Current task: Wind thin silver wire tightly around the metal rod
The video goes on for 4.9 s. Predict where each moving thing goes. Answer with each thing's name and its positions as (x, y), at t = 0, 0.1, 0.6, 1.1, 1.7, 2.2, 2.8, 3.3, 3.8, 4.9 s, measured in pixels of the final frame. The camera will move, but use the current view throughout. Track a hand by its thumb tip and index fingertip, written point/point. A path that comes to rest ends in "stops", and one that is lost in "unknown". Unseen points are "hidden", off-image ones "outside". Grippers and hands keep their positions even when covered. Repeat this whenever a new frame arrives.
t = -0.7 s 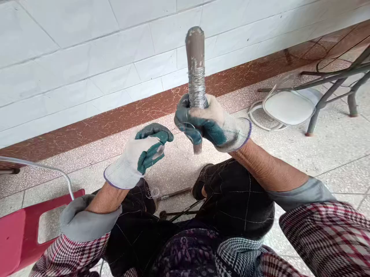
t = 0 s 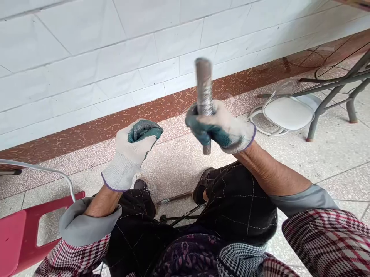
metal rod with wire coil: (205, 105) (214, 99) (222, 98) (206, 102) (203, 106) (216, 98) (218, 101) (217, 98) (216, 100) (229, 91)
thin silver wire: (179, 122) (190, 107) (195, 107) (177, 108) (173, 136) (178, 129) (183, 135) (181, 124) (162, 114) (134, 101)
left hand: (159, 138)/(161, 133) (160, 137)/(162, 133) (163, 137)/(166, 131) (165, 134)/(161, 141) (168, 145)/(155, 158) (157, 151)/(155, 146) (162, 145)/(163, 141) (158, 141)/(163, 135) (134, 121)/(134, 121) (143, 122)/(144, 121)
right hand: (179, 123)/(192, 124) (186, 110)/(203, 113) (196, 98)/(199, 101) (181, 100)/(185, 103) (181, 121)/(180, 112) (189, 115)/(197, 116) (189, 103)/(199, 101) (191, 108)/(197, 101) (189, 110)/(195, 105) (204, 90)/(212, 93)

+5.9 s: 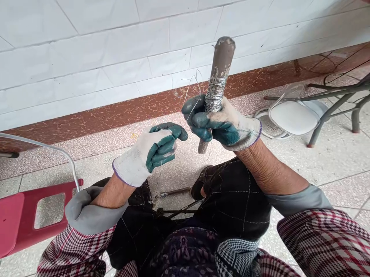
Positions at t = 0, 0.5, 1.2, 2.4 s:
metal rod with wire coil: (214, 96) (218, 94) hidden (216, 105)
thin silver wire: (186, 100) (190, 115) (178, 138) (187, 133)
left hand: (182, 135)/(182, 140) (179, 137)/(176, 135) (184, 138)/(178, 147) (167, 146)/(169, 147)
right hand: (188, 121)/(187, 111) (184, 116)/(192, 119) unknown

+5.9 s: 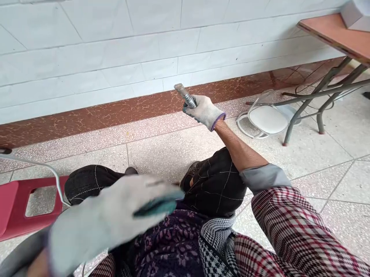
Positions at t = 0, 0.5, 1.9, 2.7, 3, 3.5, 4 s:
metal rod with wire coil: (190, 102) (177, 114) (177, 108) (178, 105) (181, 107) (180, 108) (170, 127)
thin silver wire: hidden (169, 119) (172, 119) (168, 119) (170, 122) (169, 116) (161, 129)
right hand: (184, 110)/(186, 109) (174, 120)/(175, 119) (176, 118)/(179, 114) (173, 107)/(178, 114) (176, 111)/(180, 113) (176, 106)/(178, 115) (168, 128)/(171, 134)

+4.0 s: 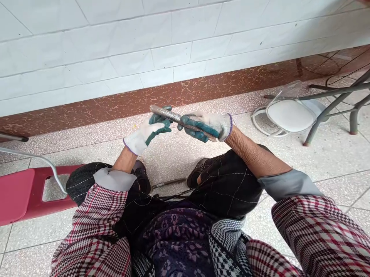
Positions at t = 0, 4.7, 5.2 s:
metal rod with wire coil: (181, 121) (189, 109) (188, 122)
thin silver wire: (171, 123) hidden (181, 114)
left hand: (172, 127)/(171, 116) (184, 108)/(188, 106) unknown
right hand: (179, 122)/(181, 129) (183, 112)/(186, 113) (187, 126)/(186, 129)

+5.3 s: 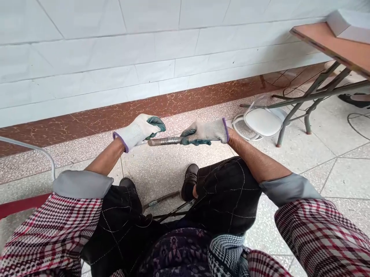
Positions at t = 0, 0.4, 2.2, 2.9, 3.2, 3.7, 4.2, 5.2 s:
metal rod with wire coil: (181, 140) (170, 114) (174, 98) (172, 104) (170, 107) (168, 113) (186, 96) (175, 102)
thin silver wire: (168, 135) (168, 121) (167, 107) (163, 138) (164, 133) (168, 123) (174, 111) (168, 125)
right hand: (178, 144)/(180, 143) (172, 119)/(173, 122) (173, 104)/(175, 109) unknown

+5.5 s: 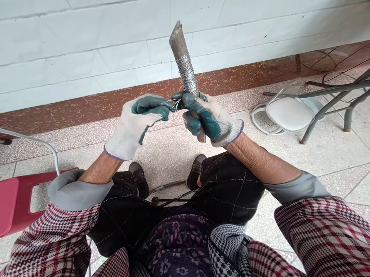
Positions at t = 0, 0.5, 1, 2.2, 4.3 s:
metal rod with wire coil: (190, 82) (184, 88) (190, 87) (184, 101) (200, 83)
thin silver wire: (176, 105) (169, 106) (176, 107) (183, 131) (184, 124)
left hand: (169, 112)/(166, 108) (158, 103)/(155, 106) (164, 115)/(159, 116) (157, 109)/(159, 114) unknown
right hand: (177, 97)/(175, 100) (171, 98)/(174, 103) (173, 109)/(178, 103) (177, 132)/(192, 128) (177, 115)/(188, 116)

